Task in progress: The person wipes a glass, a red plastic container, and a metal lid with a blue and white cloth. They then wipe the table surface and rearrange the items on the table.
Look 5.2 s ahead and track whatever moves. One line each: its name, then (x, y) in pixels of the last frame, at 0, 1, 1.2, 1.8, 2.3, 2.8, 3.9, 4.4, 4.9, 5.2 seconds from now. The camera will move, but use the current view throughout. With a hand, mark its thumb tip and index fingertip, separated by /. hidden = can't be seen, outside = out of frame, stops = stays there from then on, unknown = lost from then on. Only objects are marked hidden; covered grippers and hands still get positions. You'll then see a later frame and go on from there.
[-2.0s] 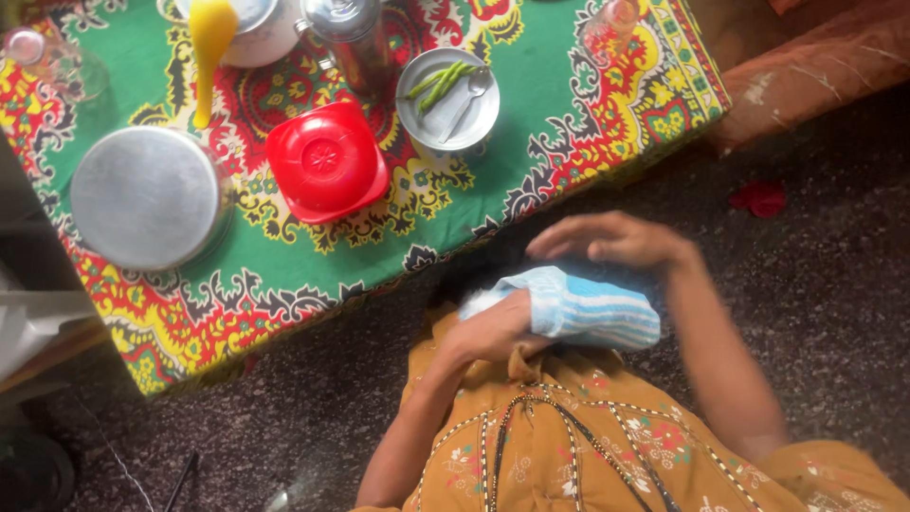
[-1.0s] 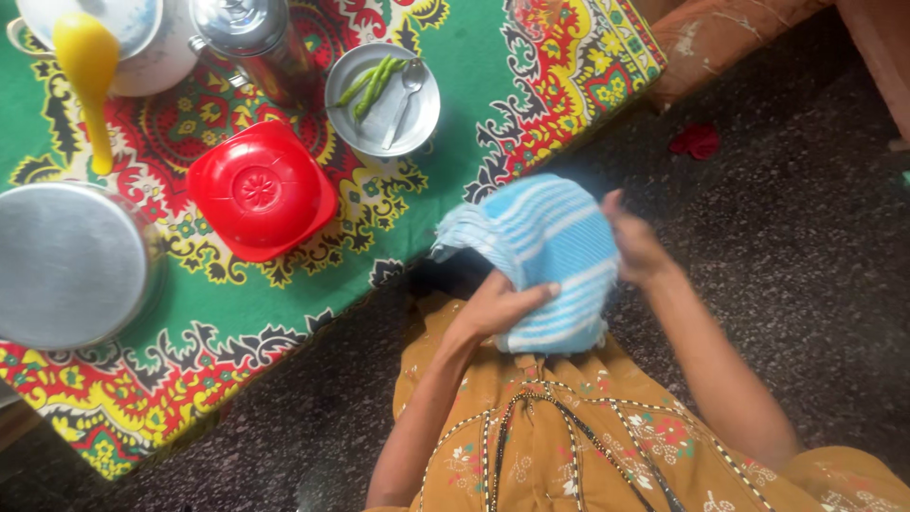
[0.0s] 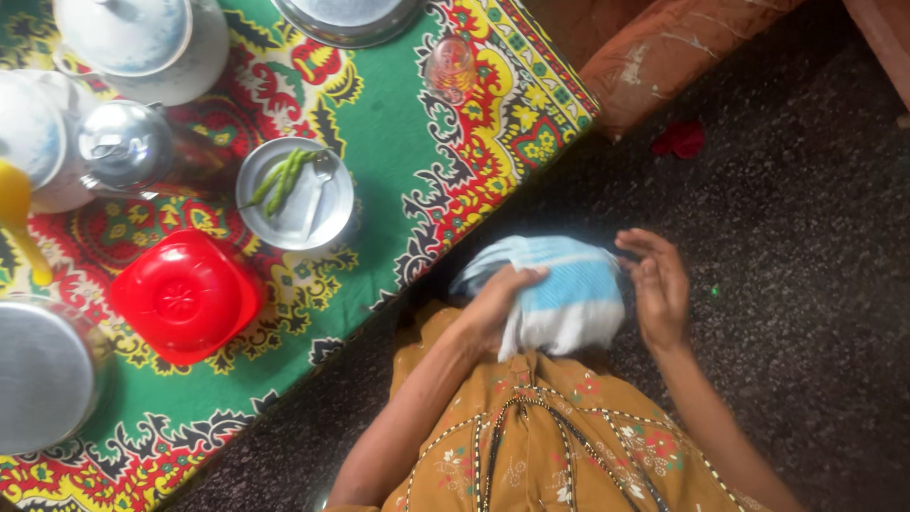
blue and white striped cloth: (555, 296) (625, 219) (608, 133) (556, 151) (552, 153) (547, 149) (568, 132) (563, 91) stops
left hand: (543, 272)/(563, 269) (511, 209)/(519, 222) (506, 249)/(523, 259) (510, 243)/(501, 239) (503, 255)/(490, 265) (494, 261)/(476, 259) (517, 251)/(505, 241) (352, 374)/(342, 364) (269, 429)/(252, 418) (217, 367)/(199, 357)
right hand: (644, 262)/(636, 235) (687, 169)/(655, 128) (688, 45)/(665, 19) (619, 58)/(614, 46) (578, 114)/(580, 88) (559, 126)/(560, 97) (567, 185)/(566, 179) (480, 222)/(481, 187) (357, 209)/(360, 201) (330, 181)/(339, 172)

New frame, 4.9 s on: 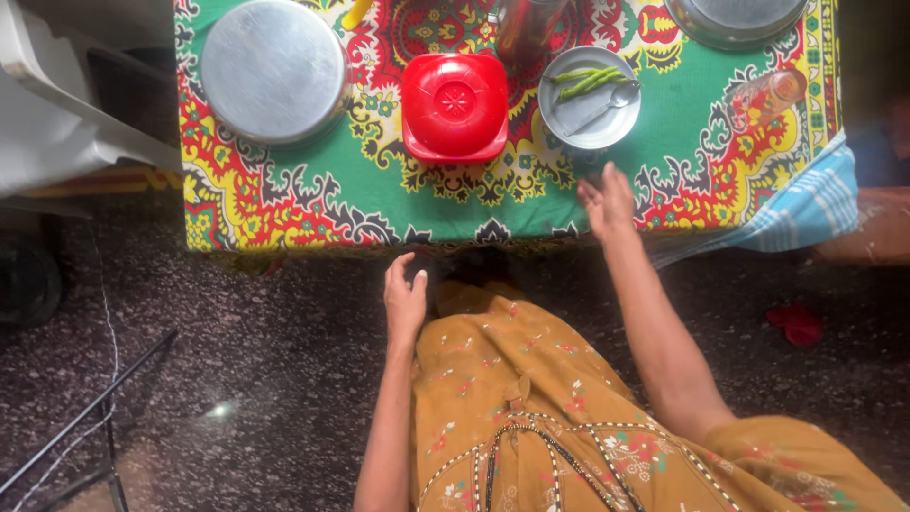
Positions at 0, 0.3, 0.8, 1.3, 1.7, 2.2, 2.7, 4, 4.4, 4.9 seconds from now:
red plastic container: (454, 107) (454, 107) (429, 80) (432, 85) (432, 87) (432, 87) (432, 87) (432, 87) (432, 87) hidden
small steel dish with green chillies and spoon: (589, 98) (589, 98) (558, 68) (548, 63) (528, 80) (528, 80) (528, 80) hidden hidden hidden
left hand: (421, 274)/(411, 254) (420, 194)/(406, 176) (400, 124)/(387, 135) (408, 134)/(397, 137) (318, 143)/(318, 134) (234, 111)/(201, 86) (234, 119)/(198, 82) (47, 153)/outside (54, 187)/outside (23, 230)/outside
right hand: (608, 168)/(605, 165) (598, 132)/(605, 130) (584, 129)/(590, 125) (587, 131)/(597, 129) (551, 172)/(540, 176) (357, 156)/(366, 153) (296, 129)/(323, 98) (156, 124)/(135, 110) (149, 107)/(144, 100) (117, 117)/(118, 113)

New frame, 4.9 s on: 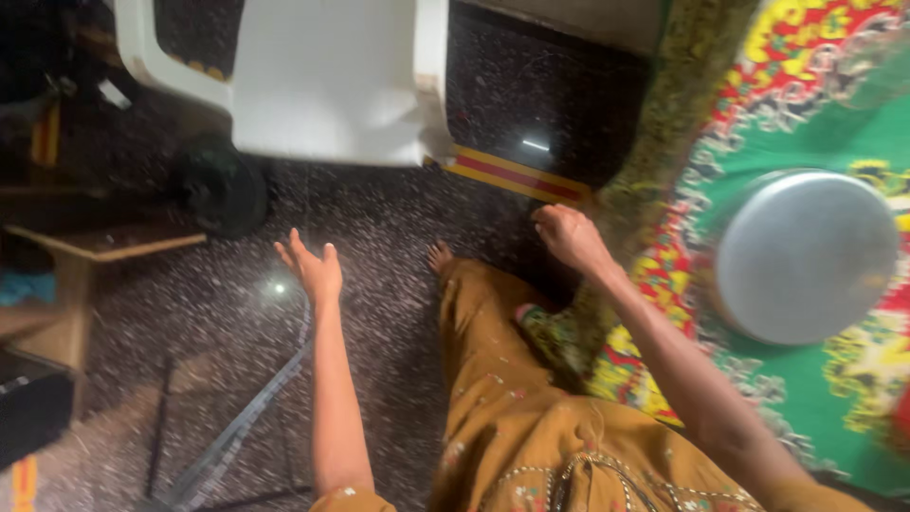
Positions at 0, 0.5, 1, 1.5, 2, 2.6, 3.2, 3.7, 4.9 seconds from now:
white plastic chair: (330, 78) (375, 115) (349, 118) (351, 163) (381, 145) (382, 139) (383, 137) (363, 145) (310, 120)
left hand: (331, 248)/(291, 231) (231, 178)/(185, 158) (177, 151)/(141, 133) (287, 311)/(285, 304) (308, 306)/(322, 292) (324, 292)/(339, 280) (362, 295)/(401, 288) (251, 245)/(255, 245) (227, 265)/(207, 248)
right hand: (541, 229)/(539, 220) (468, 98)/(528, 67) (466, 97)/(504, 71) (497, 103)/(516, 63) (480, 56)/(486, 4) (424, 178)/(422, 147) (412, 322)/(409, 290) (388, 334)/(382, 301) (356, 314)/(350, 285)

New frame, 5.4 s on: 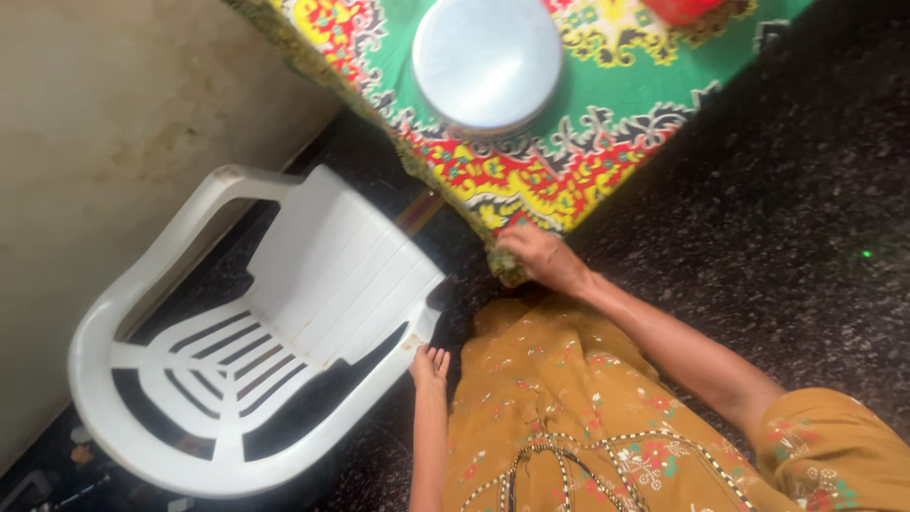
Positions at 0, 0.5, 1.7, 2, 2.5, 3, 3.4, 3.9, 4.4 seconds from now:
red plastic container: (685, 9) (685, 9) (685, 9) (685, 9) (685, 9) (685, 9) (685, 9) (685, 9) outside
left hand: (424, 337)/(426, 340) (526, 212)/(482, 208) (546, 146)/(484, 144) (573, 84)/(505, 54) (554, 92)/(517, 22) (550, 100)/(522, 31) (570, 79)/(530, 34) outside outside
right hand: (521, 259)/(502, 247) (611, 177)/(597, 152) (636, 97)/(619, 80) (635, 85)/(620, 59) (637, 75)/(621, 50) (633, 78)/(617, 52) (640, 87)/(621, 62) (796, 12)/outside outside

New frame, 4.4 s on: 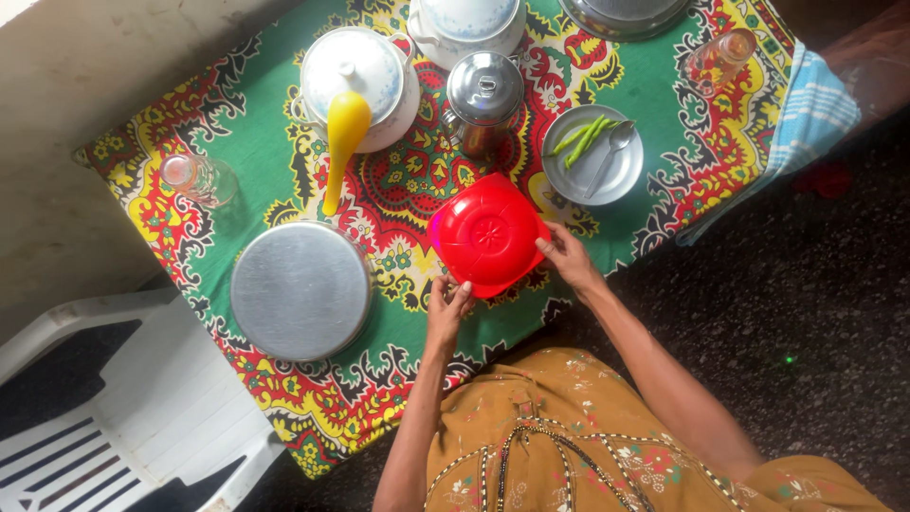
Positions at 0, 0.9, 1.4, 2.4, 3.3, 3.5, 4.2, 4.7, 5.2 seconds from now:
red plastic container: (489, 235) (468, 225) (501, 233) (463, 299) (486, 246) (474, 242) (463, 258) stops
small steel dish with green chillies and spoon: (593, 155) (593, 155) (603, 134) (438, 177) (402, 160) (371, 177) stops
yellow plastic serving spoon: (344, 142) (344, 142) (344, 142) (344, 142) (344, 142) (344, 142) (344, 142) (344, 142) (361, 126)
steel jug with lid: (482, 100) (482, 100) (482, 100) (482, 100) (482, 100) (482, 100) (482, 100) (482, 100) (506, 89)
left hand: (464, 285)/(458, 285) (446, 270)/(442, 269) (473, 277)/(468, 276) (444, 347)/(435, 335) (466, 290)/(463, 288) (461, 291)/(458, 293) (395, 274)/(392, 276) (390, 247)/(389, 245) (343, 184)/(325, 157)
right hand: (539, 240)/(537, 225) (637, 193)/(616, 195) (631, 161)/(635, 150) (476, 187)/(472, 177) (453, 160)/(455, 164) (479, 170)/(480, 174) (509, 179)/(504, 177) (458, 127)/(437, 53) (461, 123)/(436, 75)

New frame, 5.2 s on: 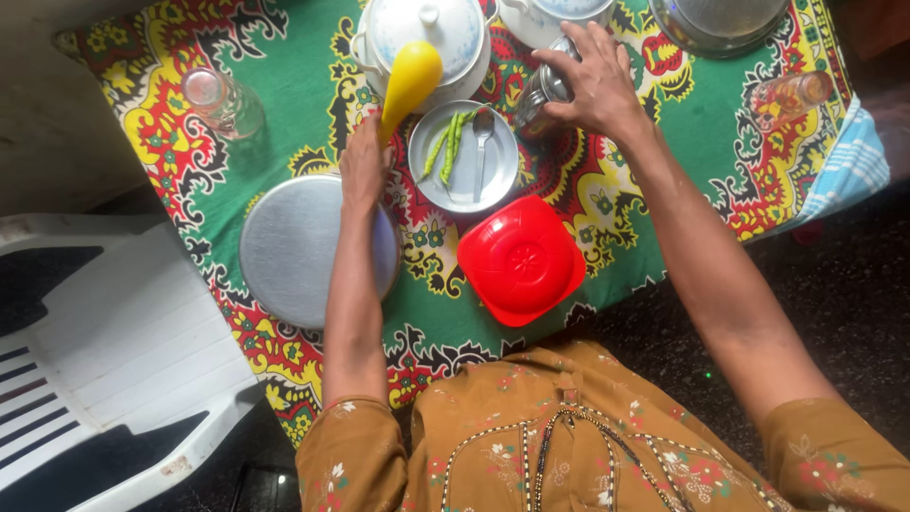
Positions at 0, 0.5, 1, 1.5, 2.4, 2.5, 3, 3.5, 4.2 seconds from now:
red plastic container: (520, 260) (520, 260) (520, 260) (520, 260) (496, 277) (505, 278) (563, 275) (571, 279) (581, 276)
small steel dish with green chillies and spoon: (462, 156) (462, 156) (462, 156) (462, 156) (462, 156) (462, 156) (462, 156) (462, 156) (446, 200)
yellow plastic serving spoon: (405, 85) (396, 27) (427, 29) (423, 32) (430, 106) stops
steel jug with lid: (555, 85) (553, 92) (549, 99) (551, 94) (518, 119) (516, 116) (567, 119) (634, 119) (660, 119)
left hand: (387, 149)/(375, 114) (358, 77)/(358, 55) (383, 73)/(387, 27) (386, 75)/(376, 24) (484, 301)/(453, 296) (492, 302)/(461, 296) (544, 293)/(515, 280) (467, 261)/(461, 266) (438, 246)/(423, 250)
right hand: (547, 118)/(538, 57) (542, 120)/(534, 66) (539, 124)/(532, 71) (541, 128)/(535, 75) (533, 158)/(500, 91) (532, 156)/(498, 91) (574, 169)/(552, 87) (640, 158)/(626, 81) (612, 262)/(604, 233)

